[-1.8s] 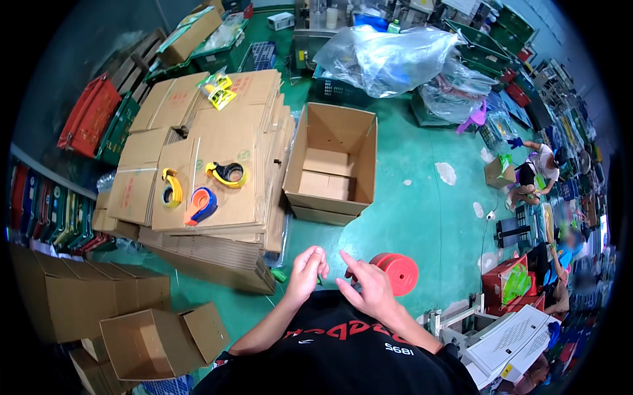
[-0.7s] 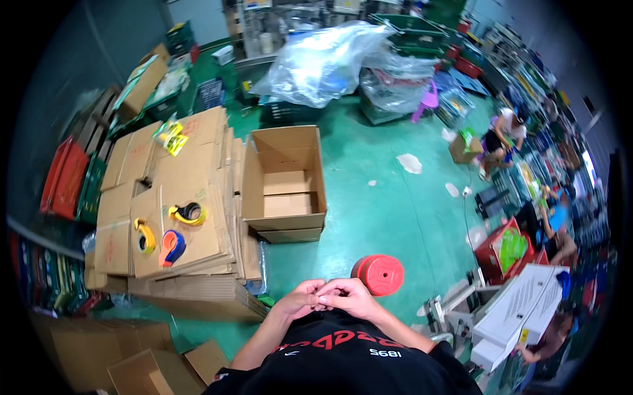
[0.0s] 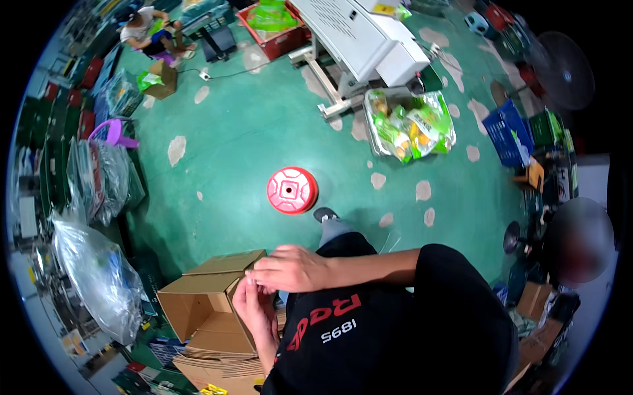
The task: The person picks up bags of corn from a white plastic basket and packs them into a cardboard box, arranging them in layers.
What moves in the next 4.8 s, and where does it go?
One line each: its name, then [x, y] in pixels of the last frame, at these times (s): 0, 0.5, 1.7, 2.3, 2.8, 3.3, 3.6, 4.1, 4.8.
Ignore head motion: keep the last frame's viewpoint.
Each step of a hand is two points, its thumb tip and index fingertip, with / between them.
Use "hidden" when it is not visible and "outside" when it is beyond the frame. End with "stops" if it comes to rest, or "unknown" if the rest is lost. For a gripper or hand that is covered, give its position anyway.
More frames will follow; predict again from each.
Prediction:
open cardboard box: [213, 311] [213, 311] [209, 302] [212, 307] [167, 323] [160, 274] [292, 252] [416, 234] [399, 202]
left hand: [247, 280]/[256, 275] [227, 282]/[235, 277] [221, 279]/[223, 281] [222, 309]/[224, 312] [184, 378]/[181, 379] [167, 332]/[160, 323] [268, 327]/[276, 317] [386, 282]/[397, 275] [276, 174]/[273, 178]
right hand: [266, 284]/[253, 274] [280, 222]/[288, 230] [234, 248]/[243, 250] [234, 262]/[236, 254] [258, 253]/[265, 253] [357, 276]/[356, 280] [362, 312]/[359, 314] [413, 273]/[419, 269] [413, 252]/[406, 251]

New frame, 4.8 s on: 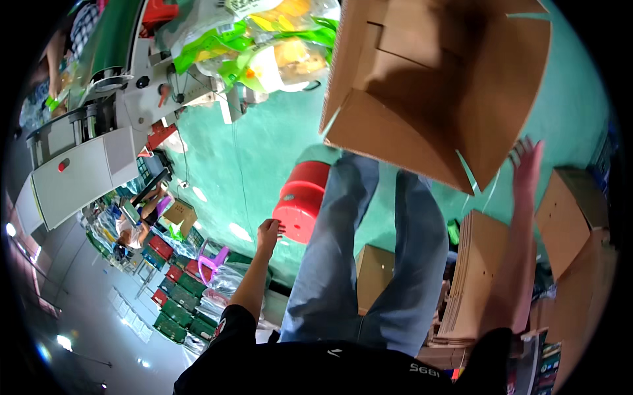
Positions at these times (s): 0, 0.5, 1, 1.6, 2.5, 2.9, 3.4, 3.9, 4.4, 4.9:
open cardboard box: [435, 84] [435, 84] [435, 84] [435, 84] [435, 84] [435, 84] [422, 72] [411, 126] [405, 153] [406, 159]
red plastic stool: [302, 202] [302, 202] [302, 202] [314, 198] [337, 189] [327, 201] stops
green bag of corn: hidden hidden hidden hidden hidden [281, 34] [281, 34] [266, 55] [243, 237] [373, 144]
left hand: [277, 220]/[281, 223] [284, 322]/[279, 314] [241, 272]/[239, 261] [196, 257]/[191, 248] [283, 228]/[271, 223] [272, 235]/[270, 231] [219, 108]/[200, 88] [214, 63]/[220, 68] [165, 375]/[153, 337] [381, 160]/[360, 147]
right hand: [541, 143]/[528, 136] [401, 312]/[400, 314] [358, 257]/[353, 257] [340, 242]/[335, 240] [398, 218]/[397, 214] [462, 256]/[472, 245] [353, 151]/[371, 147] [320, 204]/[343, 184] [460, 238]/[473, 224] [477, 264]/[480, 252]

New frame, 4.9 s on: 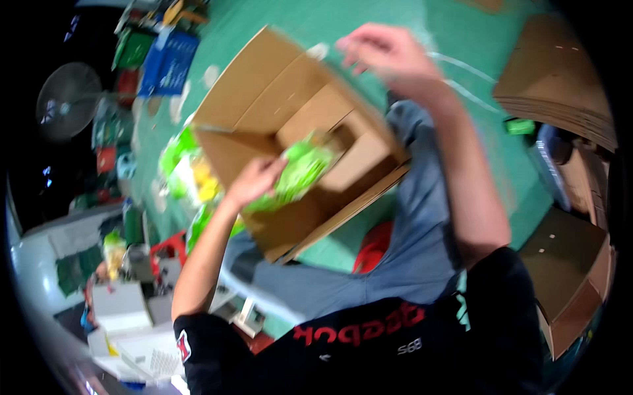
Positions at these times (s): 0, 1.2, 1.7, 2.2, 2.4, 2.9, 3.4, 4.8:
open cardboard box: [302, 146] [287, 152] [294, 144] [292, 146] [296, 146] [294, 144] [301, 147] [301, 144]
green bag of corn: [295, 173] [320, 202] stops
green bag of corn: [185, 188] [185, 188] [185, 188] [185, 188] [195, 186] [136, 225] [271, 140] [307, 110]
left hand: [282, 165]/[278, 181] [192, 212]/[188, 213] [162, 128]/[154, 127] [167, 154]/[170, 152] [178, 187]/[178, 181] [91, 209]/[95, 224] [221, 149]/[221, 153] [146, 220]/[151, 226]
right hand: [340, 50]/[337, 53] [333, 90]/[339, 92] [334, 127]/[340, 121] [328, 142]/[330, 130] [318, 141]/[322, 132] [307, 116]/[315, 112] [323, 96]/[329, 91] [271, 185]/[242, 115]

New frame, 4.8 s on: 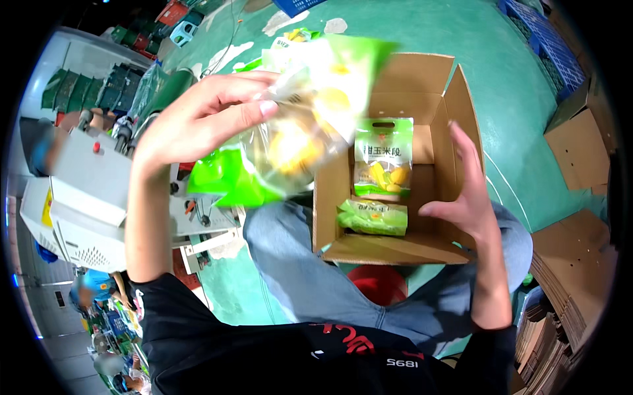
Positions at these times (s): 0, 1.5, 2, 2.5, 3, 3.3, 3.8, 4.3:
open cardboard box: [401, 163] [401, 163] [390, 160] [403, 121] [400, 70] [387, 39] stops
green bag of corn: [297, 123] [388, 200] [411, 147] stops
green bag of corn: hidden [126, 117] [126, 117] [126, 117] [126, 117] [296, 111] [300, 82] outside
left hand: [273, 112]/[261, 121] [398, 202]/[390, 194] [335, 161]/[317, 144] [334, 116]/[328, 102] [347, 104]/[330, 99] [299, 108]/[302, 133] [320, 104]/[318, 109] [452, 14]/[438, 9]
right hand: [422, 204]/[458, 133] [373, 176]/[375, 169] [446, 125]/[448, 105] [480, 89]/[483, 84] [470, 64]/[472, 52] [500, 112]/[496, 113] [405, 74]/[405, 86] [423, 28]/[420, 41]

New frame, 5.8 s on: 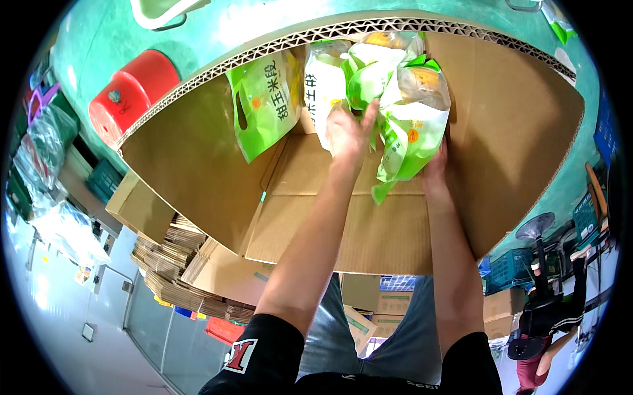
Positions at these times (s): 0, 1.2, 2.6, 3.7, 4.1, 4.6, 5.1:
green bag of corn: [324, 94] [301, 103] [301, 103] [298, 97] [280, 94] [275, 92] [294, 99]
green bag of corn: [371, 71] [323, 78] stops
green bag of corn: [413, 118] [394, 97] [394, 97] [371, 62] [374, 59] [351, 76] [351, 76]
green bag of corn: hidden hidden [376, 295] [411, 89] [411, 89] [411, 89] [419, 69]
left hand: [365, 100]/[352, 112] [336, 156]/[332, 154] [345, 341]/[346, 291] [356, 123]/[294, 102] [316, 112]/[300, 92] [329, 87]/[294, 65] [289, 119]/[316, 112]
right hand: [431, 127]/[427, 114] [488, 263]/[485, 249] [420, 349]/[425, 359] [350, 95]/[387, 66] [370, 80]/[378, 73] [345, 112]/[354, 97] [391, 83]/[426, 73]

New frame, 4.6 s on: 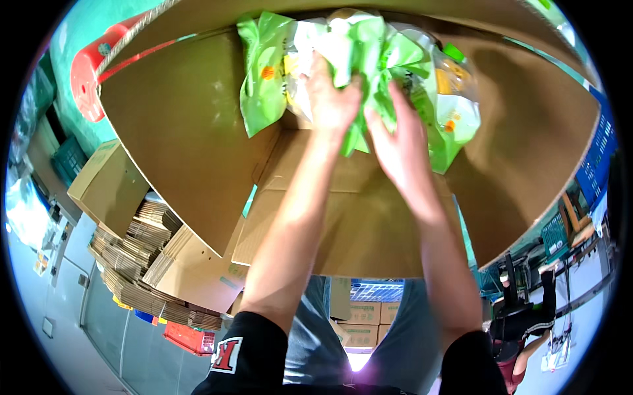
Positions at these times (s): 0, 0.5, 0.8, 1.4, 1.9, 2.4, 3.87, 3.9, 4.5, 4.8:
green bag of corn: [309, 71] [318, 85] [317, 85] [317, 85] [317, 85] [317, 85] [326, 60] [329, 57] [338, 64] [338, 64]
green bag of corn: [405, 67] [405, 67] [405, 67] [411, 69] [408, 72] [392, 80] [391, 70] [393, 64] [404, 53] [404, 53]
green bag of corn: [453, 107] [447, 84] [449, 83] [454, 81] [450, 71] [432, 79] [444, 61] [448, 57] [446, 50] [446, 50]
left hand: [363, 81]/[326, 50] [303, 108]/[326, 107] [380, 145]/[391, 150] [424, 111]/[403, 121] [416, 107]/[403, 121] [291, 137]/[316, 137] [349, 55]/[316, 22] [349, 51]/[319, 17] [334, 192]/[328, 176] [336, 224]/[332, 200]
right hand: [382, 109]/[390, 96] [427, 91]/[454, 90] [429, 40]/[456, 51] [433, 95]/[475, 77] [417, 53]/[452, 37] [434, 109]/[437, 121] [392, 57]/[405, 24] [394, 50]/[407, 19] unknown

